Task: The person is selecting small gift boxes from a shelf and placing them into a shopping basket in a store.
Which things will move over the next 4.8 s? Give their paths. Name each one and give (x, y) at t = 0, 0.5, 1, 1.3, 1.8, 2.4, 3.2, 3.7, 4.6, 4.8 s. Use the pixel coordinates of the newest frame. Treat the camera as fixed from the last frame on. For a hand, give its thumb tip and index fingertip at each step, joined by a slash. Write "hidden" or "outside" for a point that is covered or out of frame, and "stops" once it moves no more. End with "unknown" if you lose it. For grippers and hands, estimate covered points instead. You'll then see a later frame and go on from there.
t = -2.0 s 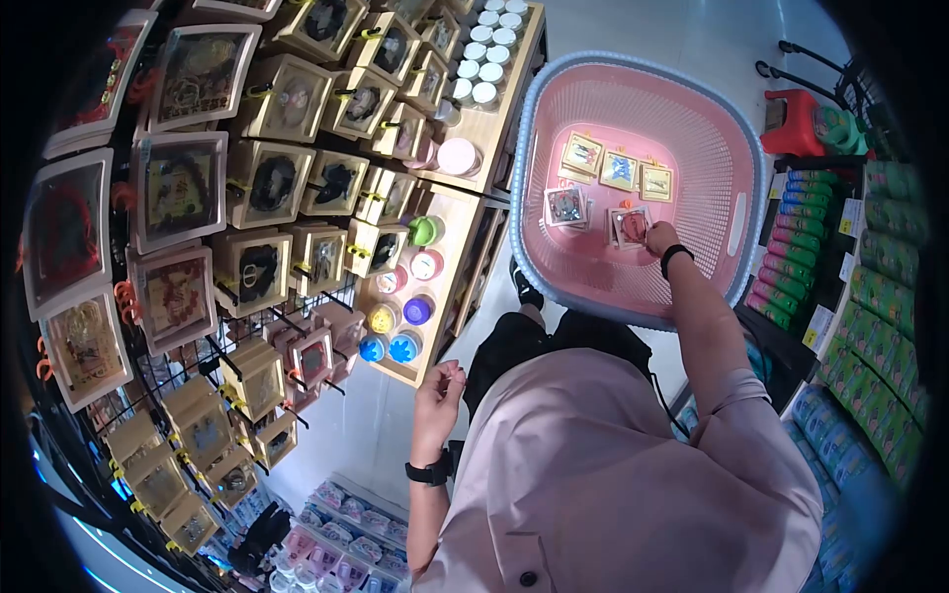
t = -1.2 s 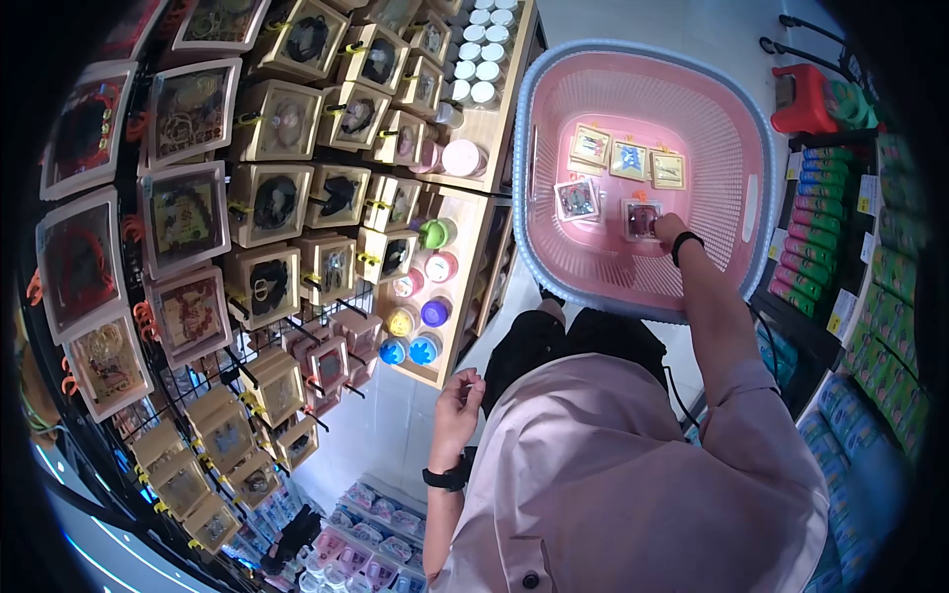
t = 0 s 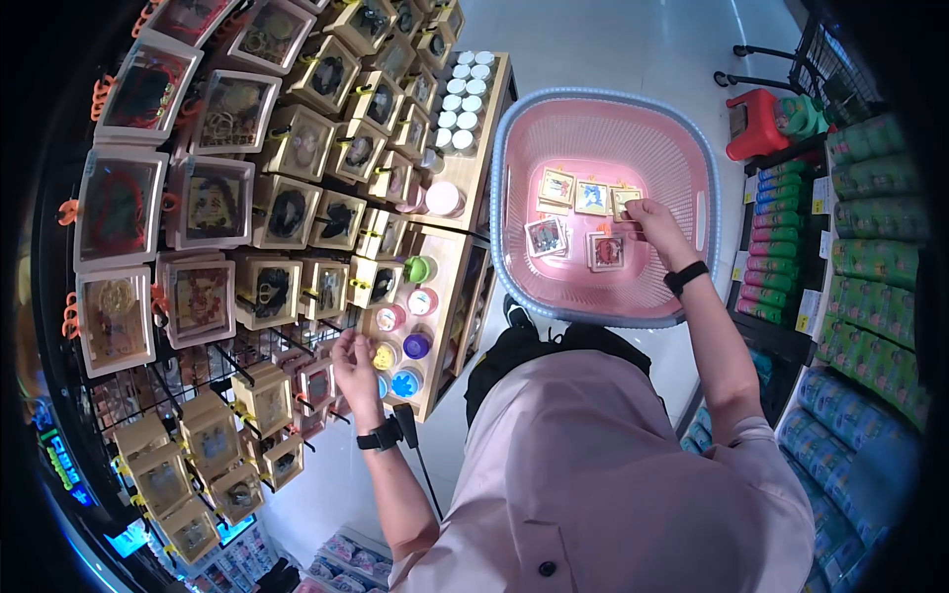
pink frame box with bracelet and pale green card: hidden hidden hidden hidden hidden (359, 330) (363, 339) (392, 356) (564, 425) (559, 419)
left hand: (358, 338)/(351, 332) (324, 324)/(299, 321) (321, 319)/(303, 316) (322, 310)/(303, 307) (332, 315)/(326, 318) (342, 331)/(342, 332) (350, 349)/(348, 343) (378, 363)/(377, 358) (515, 443)/(517, 427) (526, 453)/(511, 427)
right hand: (629, 206)/(625, 216) (569, 299)/(559, 295) (548, 300)/(540, 297) (548, 308)/(542, 304) (555, 316)/(547, 314) (560, 325)/(551, 320) (569, 329)/(560, 326) (580, 326)/(570, 322) (582, 421)/(565, 405) (585, 433)/(575, 416)

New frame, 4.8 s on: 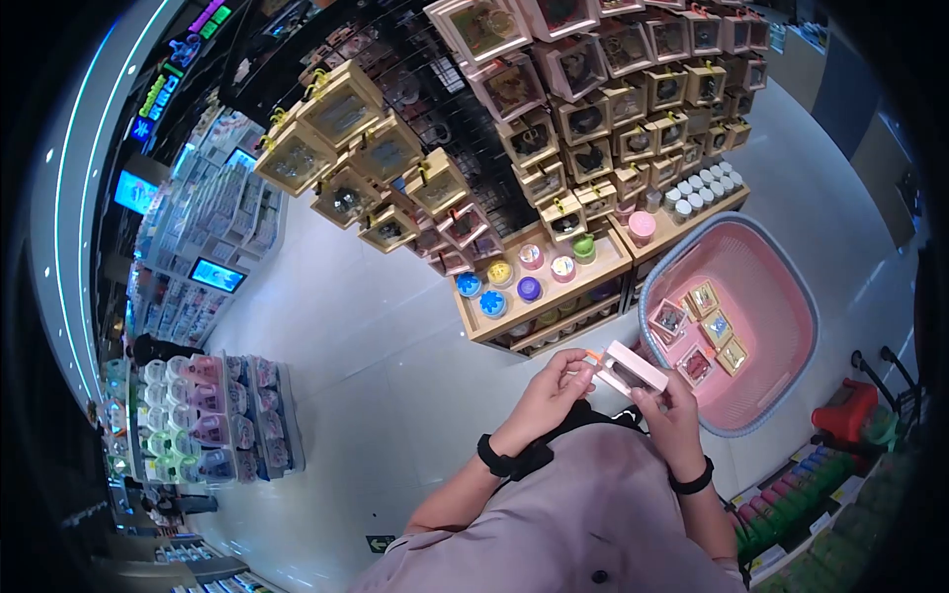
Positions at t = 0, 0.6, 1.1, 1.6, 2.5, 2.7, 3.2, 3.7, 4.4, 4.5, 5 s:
pink frame box with bracelet and pale green card: (630, 371) (547, 439) (586, 469) (707, 490) (714, 463) (702, 450) (657, 368) (596, 283) (590, 256) (575, 245) (510, 205)
left hand: (586, 374)/(588, 354) (520, 426)/(548, 402) (561, 457)/(592, 428) (669, 487)/(693, 458) (689, 463)/(694, 448) (677, 448)/(684, 434) (628, 355)/(638, 342) (568, 275)/(581, 267) (567, 273)/(574, 262) (553, 264)/(558, 254) (505, 220)/(526, 211)
right hand: (638, 395)/(642, 377) (560, 483)/(569, 457) (589, 505)/(613, 474) (685, 510)/(700, 479) (706, 498)/(691, 486) (693, 487)/(679, 476) (644, 404)/(636, 400) (610, 305)/(607, 303) (623, 349)/(626, 340) (621, 359)/(626, 349) (633, 361)/(638, 350)

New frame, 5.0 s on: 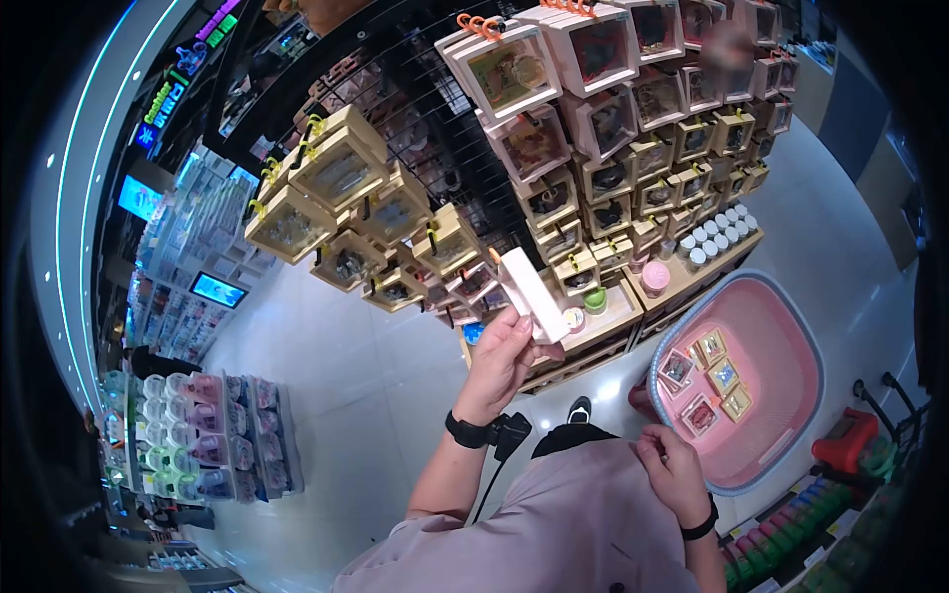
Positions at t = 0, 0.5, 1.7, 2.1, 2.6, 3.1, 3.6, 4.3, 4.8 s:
pink frame box with bracelet and pale green card: (531, 296) (513, 324) (416, 131) (413, 141) (412, 121) (414, 103) (412, 91) (416, 98) (416, 98)
left hand: (526, 317)/(547, 299) (525, 336)/(575, 314) (387, 163)/(396, 159) (386, 173)/(397, 169) (386, 156)/(400, 152) (393, 133)/(404, 135) (401, 120)/(409, 118) (442, 155)/(420, 141) (545, 350)/(521, 311)
right hand: (643, 447)/(649, 433) (646, 449)/(651, 437) (649, 437)/(655, 426) (648, 439)/(654, 428) (651, 437)/(656, 425) (647, 436)/(653, 424) (647, 440)/(654, 427) (748, 409)/(750, 406) (716, 410)/(729, 415)

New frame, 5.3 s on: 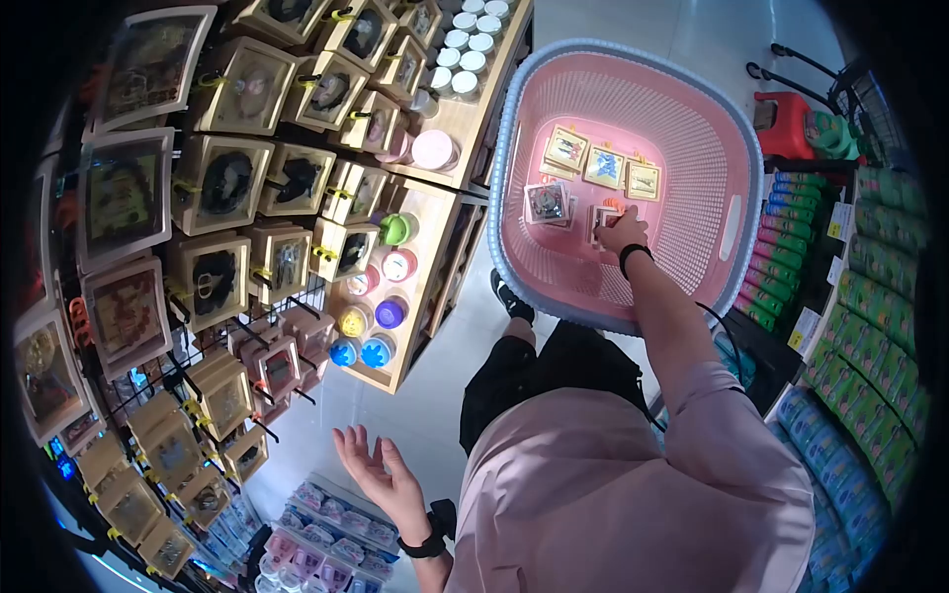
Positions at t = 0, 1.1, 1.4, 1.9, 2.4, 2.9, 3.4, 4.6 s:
pink frame box with bracelet and red calligraphy card: (607, 225) (567, 386) (563, 418) (521, 440) (498, 420) (523, 415) (538, 447) (112, 516)
left hand: (385, 443)/(343, 431) (526, 421)/(520, 359) (563, 462)/(504, 363) (465, 473)/(542, 394) (421, 440)/(523, 375) (545, 448)/(493, 367) (535, 479)/(487, 401) (143, 535)/(132, 513)
right hand: (599, 232)/(632, 211) (632, 409)/(626, 356) (608, 443)/(604, 417) (564, 470)/(562, 461) (574, 453)/(570, 447) (560, 452)/(553, 438) (578, 444)/(555, 425) (535, 436)/(526, 417)

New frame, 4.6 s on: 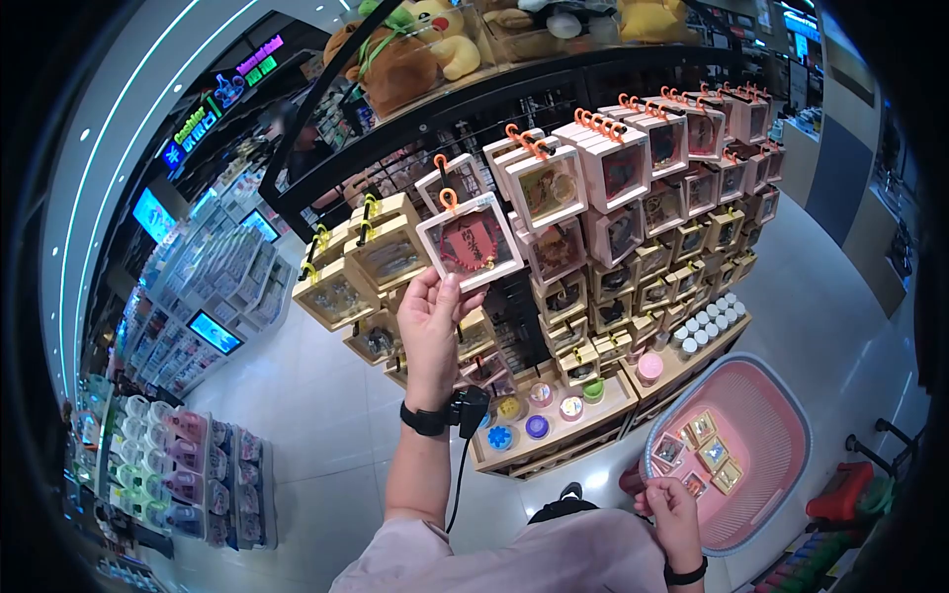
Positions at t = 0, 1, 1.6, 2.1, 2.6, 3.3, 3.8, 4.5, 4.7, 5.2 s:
pink frame box with bracelet and red calligraphy card: (470, 245) (460, 198) stops
pink frame box with orange calligraphy card: (692, 485) (692, 485) (701, 474) (704, 477) (712, 432) (696, 459) (671, 460) (651, 451) (653, 453) (676, 469)
left hand: (448, 275)/(452, 265) (440, 240)/(459, 230) (485, 307)/(483, 295) (514, 370)/(490, 341) (648, 476)/(659, 433) (658, 472)/(663, 443) (646, 489)/(662, 449) (595, 431)/(649, 438) (596, 434)/(651, 441) (656, 503)/(651, 434)
right hand: (651, 491)/(648, 485) (739, 448)/(737, 450) (684, 475)/(714, 473) (696, 477)/(720, 479) (705, 446)/(714, 424) (703, 482)/(711, 459) (657, 493)/(669, 470) (635, 509)/(649, 476) (634, 512)/(650, 478) (669, 500)/(666, 491)

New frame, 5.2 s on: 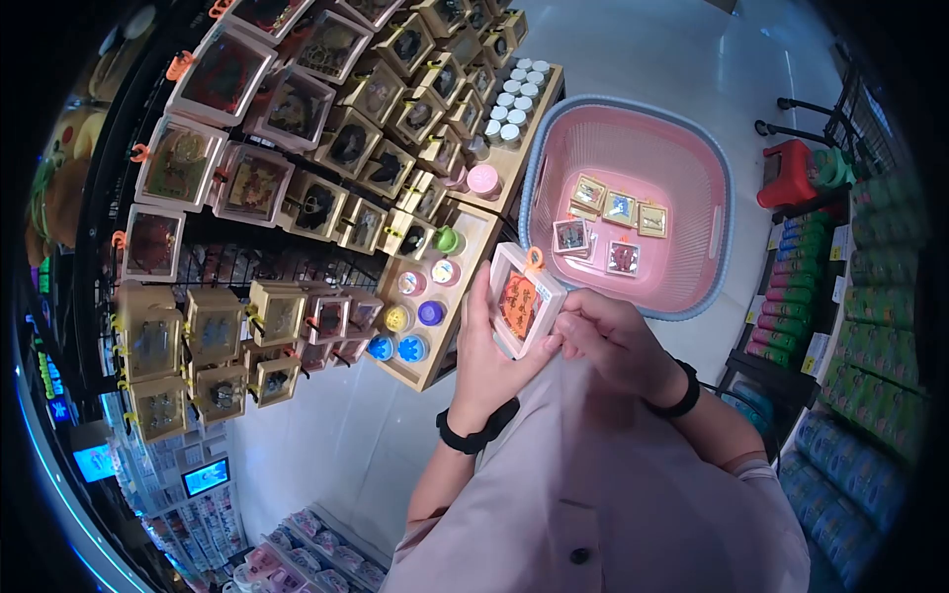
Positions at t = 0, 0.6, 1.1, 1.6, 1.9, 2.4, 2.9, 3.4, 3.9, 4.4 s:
pink frame box with orange calligraphy card: (523, 301) (595, 282) (585, 288) (568, 296) (493, 286) (164, 313) (148, 289) (149, 258) (154, 251) (154, 251)
left hand: (554, 338)/(485, 267) (586, 353)/(532, 279) (571, 340)/(522, 281) (536, 334)/(541, 303) (462, 331)/(475, 305) (189, 354)/(195, 333) (167, 325)/(174, 305) (167, 287)/(177, 273) (246, 319)/(245, 302) (397, 364)/(392, 361)
right hand: (558, 332)/(551, 319) (635, 257)/(610, 264) (614, 275)/(600, 256) (602, 282)/(590, 257) (582, 286)/(569, 252) (545, 339)/(534, 316) (553, 333)/(541, 315) (545, 327)/(538, 310) (624, 184)/(625, 184) (606, 252)/(635, 235)

